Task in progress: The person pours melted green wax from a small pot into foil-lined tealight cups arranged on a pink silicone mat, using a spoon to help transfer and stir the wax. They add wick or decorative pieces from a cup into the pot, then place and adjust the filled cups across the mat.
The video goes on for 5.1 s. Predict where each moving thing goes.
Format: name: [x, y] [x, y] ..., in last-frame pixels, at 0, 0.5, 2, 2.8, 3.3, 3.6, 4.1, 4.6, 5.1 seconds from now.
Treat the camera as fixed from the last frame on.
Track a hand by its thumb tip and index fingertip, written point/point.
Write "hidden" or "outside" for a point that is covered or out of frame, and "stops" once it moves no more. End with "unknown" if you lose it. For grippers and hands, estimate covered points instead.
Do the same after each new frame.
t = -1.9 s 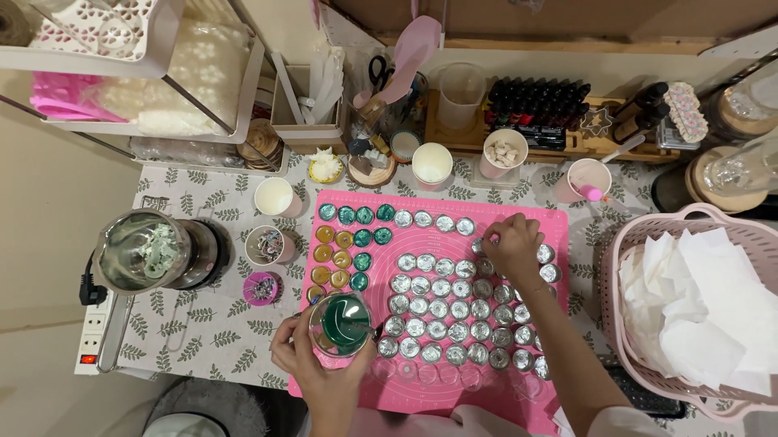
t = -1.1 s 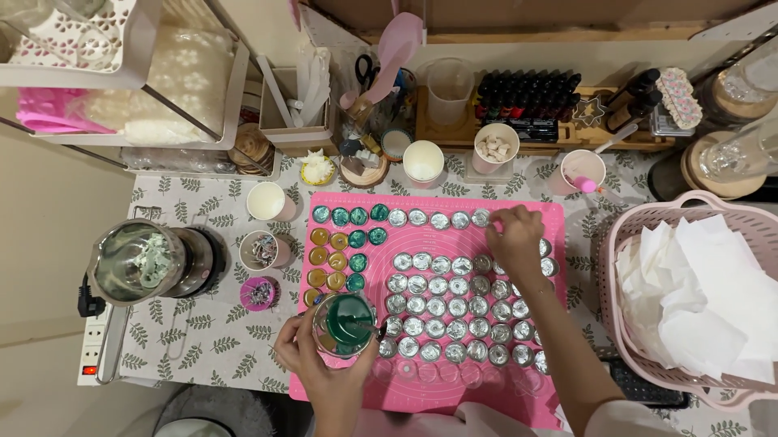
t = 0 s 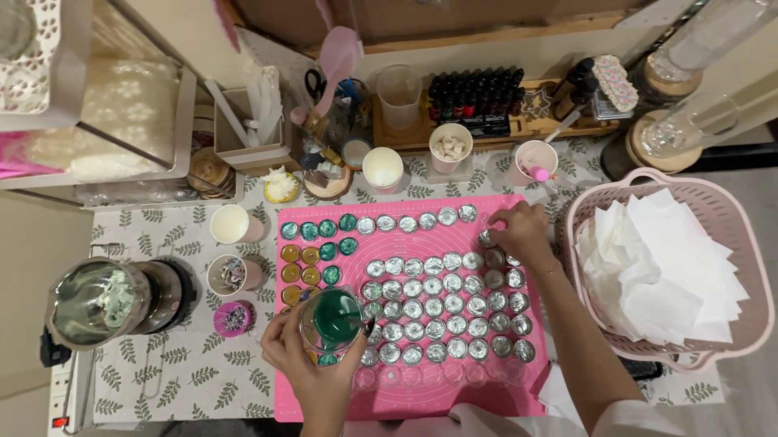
glass cup of green wax: [332, 319] [339, 316] [295, 325] [305, 313] [308, 311] stops
small metal spoon: [359, 322] [365, 317] [321, 320] [330, 311] [334, 311] stops
foil tealight cup: [486, 238] [494, 214] stops
foil tealight cup: hidden hidden [496, 256] [496, 256] [500, 244] [494, 233] stops
foil tealight cup: hidden hidden [515, 257] [519, 250] [521, 243] [515, 233] stops
foil tealight cup: hidden hidden hidden hidden hidden [457, 257] [457, 257] [459, 242] [449, 237]
foil tealight cup: hidden hidden hidden hidden hidden [478, 256] [475, 257] [479, 238] [468, 236]
left hand: [360, 337]/[302, 306] [368, 334]/[309, 302] [326, 333]/[261, 315] [333, 324]/[271, 302] [337, 323]/[277, 301] stops
right hand: [494, 232]/[495, 221] [503, 210]/[506, 205] [388, 285]/[385, 269] [510, 269]/[512, 259] [507, 256]/[508, 245] [499, 247]/[499, 235] [466, 283]/[467, 264] [460, 255]/[466, 240] [474, 259]/[466, 242]

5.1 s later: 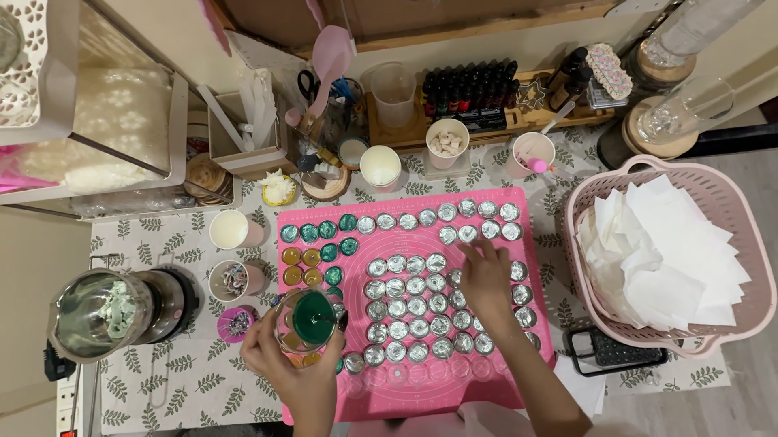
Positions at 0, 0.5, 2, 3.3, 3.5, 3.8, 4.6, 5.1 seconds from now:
glass cup of green wax: [306, 319] [305, 319] [297, 325] [296, 313] [297, 314] [295, 314] [276, 324] [263, 330]
small metal spoon: [333, 318] [333, 317] [322, 326] [321, 316] [321, 318] [320, 318] [302, 326] [291, 328]
foil tealight cup: hidden hidden [454, 344] [454, 344] [454, 344] [455, 344] [447, 258] [447, 258]
left hand: [337, 331]/[274, 312] [334, 328]/[271, 308] [325, 338]/[270, 307] [324, 326]/[266, 296] [327, 329]/[271, 296] [325, 332]/[267, 298] [306, 337]/[243, 313] [298, 340]/[232, 319]
right hand: [468, 260]/[460, 243] [464, 269]/[461, 253] [510, 318]/[511, 311] [473, 346]/[471, 342] [460, 359]/[458, 345] [459, 354]/[460, 349] [452, 264]/[453, 258] [439, 334]/[437, 326]

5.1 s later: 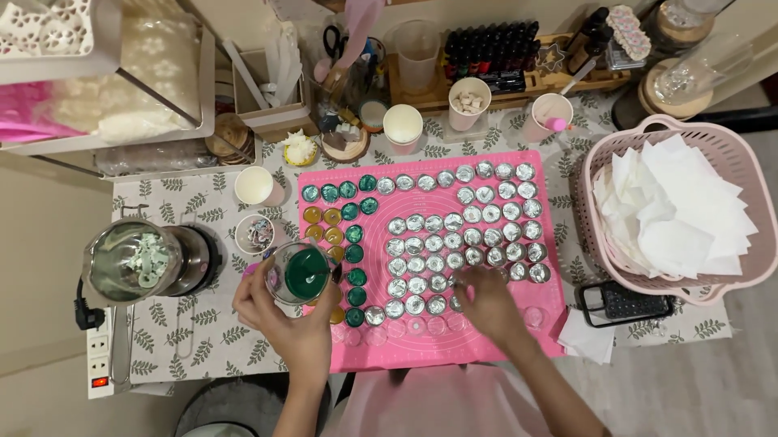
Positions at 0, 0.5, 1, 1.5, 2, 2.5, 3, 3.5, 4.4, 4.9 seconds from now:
glass cup of green wax: [299, 273] [302, 278] [295, 283] [289, 281] [287, 280] [287, 283] [278, 292] [269, 291] [264, 279] [264, 276]
small metal spoon: [326, 272] [329, 279] [321, 285] [316, 279] [314, 273] [314, 281] [305, 290] [296, 289] [292, 277] [292, 274]
foil tealight cup: [436, 305] [435, 304] [440, 308] [423, 204] stops
foil tealight cup: [394, 308] [394, 308] [394, 308] [394, 308] [394, 308] [394, 308] [399, 302] [401, 278] [392, 203] [386, 202]
foil tealight cup: [415, 305] [415, 305] [415, 305] [415, 305] [415, 305] [415, 305] [420, 297] [416, 265] [410, 200] [405, 200]
left hand: [332, 284]/[270, 262] [332, 288]/[274, 263] [327, 294]/[267, 269] [323, 291]/[261, 270] [318, 287]/[257, 270] [319, 293]/[257, 273] [312, 302]/[248, 281] [301, 300]/[237, 281] [295, 290]/[231, 270] [297, 290]/[231, 269]
right hand: [460, 287]/[457, 280] [438, 317]/[440, 308] [442, 313]/[446, 316] [427, 213]/[427, 206] [433, 215]/[432, 207] [423, 319]/[420, 306] [403, 324]/[403, 309] [407, 290]/[407, 283] [402, 218]/[402, 206] [396, 284]/[388, 269]

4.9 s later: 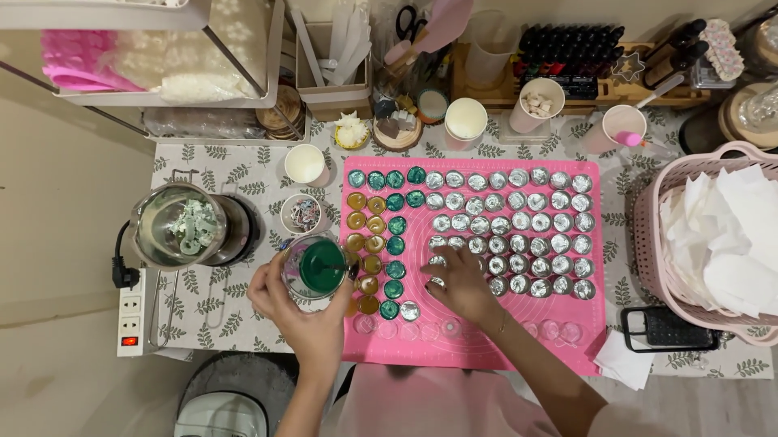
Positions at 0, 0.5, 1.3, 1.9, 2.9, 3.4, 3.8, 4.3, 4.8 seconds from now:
glass cup of green wax: [315, 266] [318, 268] [314, 278] [322, 280] [334, 276] [332, 278] [333, 284] [344, 286] [358, 282]
small metal spoon: [342, 267] [344, 267] [341, 279] [348, 283] [360, 279] [357, 281] [359, 287] [370, 289] [385, 287]
foil tealight cup: [410, 311] [410, 311] [413, 311] [438, 310] [431, 307] stops
left hand: [345, 283]/[284, 255] [347, 283]/[286, 256] [347, 292]/[286, 264] [351, 294]/[294, 264] [363, 289]/[308, 258] [360, 292]/[306, 262] [363, 298]/[308, 268] [371, 297]/[319, 268] [386, 295]/[335, 266]
right hand: [431, 286]/[425, 269] [438, 289]/[427, 274] [416, 323]/[420, 317] [443, 318]/[441, 313] [481, 332]/[460, 335] [464, 338]/[443, 336] [460, 334]/[439, 331] [477, 325]/[454, 317] [489, 321]/[465, 322]

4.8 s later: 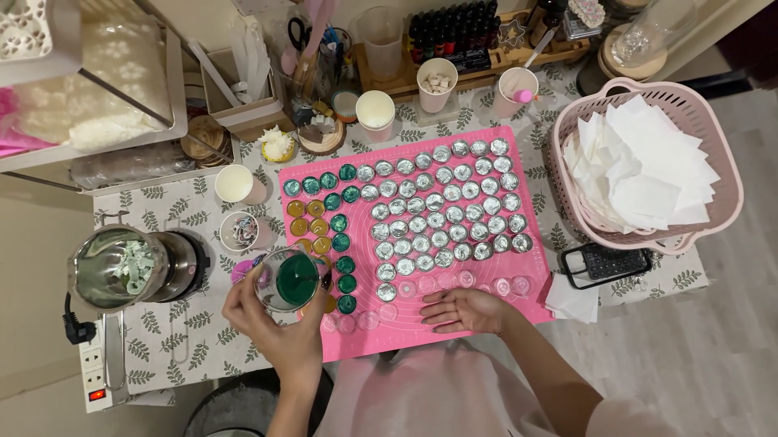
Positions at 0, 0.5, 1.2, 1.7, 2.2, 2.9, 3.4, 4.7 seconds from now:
glass cup of green wax: [288, 279] [305, 265] [322, 258] [341, 255] [346, 230] [351, 195] [349, 190] [318, 194]
small metal spoon: [316, 278] [331, 264] [347, 262] [371, 257] [366, 214] [365, 182] [372, 181] [364, 156]
left hand: [320, 287]/[260, 268] [335, 274]/[274, 252] [355, 262]/[292, 244] [368, 272]/[312, 239] [369, 246]/[324, 207] [368, 210]/[329, 171] [370, 202]/[328, 169] [340, 200]/[292, 178]
right hand: [446, 295]/[425, 303] [496, 302]/[471, 300] [502, 301]/[498, 313] [378, 272]/[383, 248] [380, 218]/[374, 206] [381, 176]/[375, 168] [389, 171]/[380, 172] [392, 154]/[390, 148]

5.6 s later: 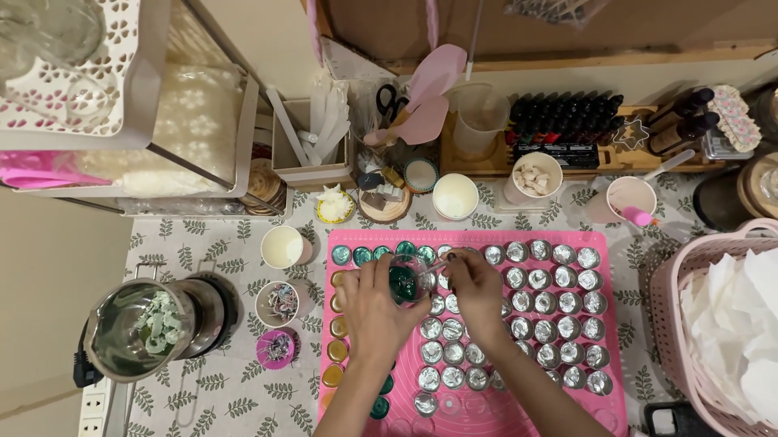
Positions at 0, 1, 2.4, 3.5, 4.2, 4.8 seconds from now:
glass cup of green wax: [407, 280] [393, 287] [411, 275] [383, 272] [404, 266] [395, 268]
small metal spoon: [432, 266] [452, 250] [423, 268] [450, 257] [420, 264] [469, 250]
left hand: [424, 301]/[386, 256] [414, 304]/[373, 264] [405, 304]/[398, 249] [387, 299]/[368, 247] [401, 296]/[390, 245] [396, 294]/[376, 242]
right hand: [453, 261]/[445, 257] [476, 253]/[471, 243] [439, 262]/[432, 257] [470, 265]/[465, 252] [434, 260]/[429, 252] [492, 243]/[481, 239]

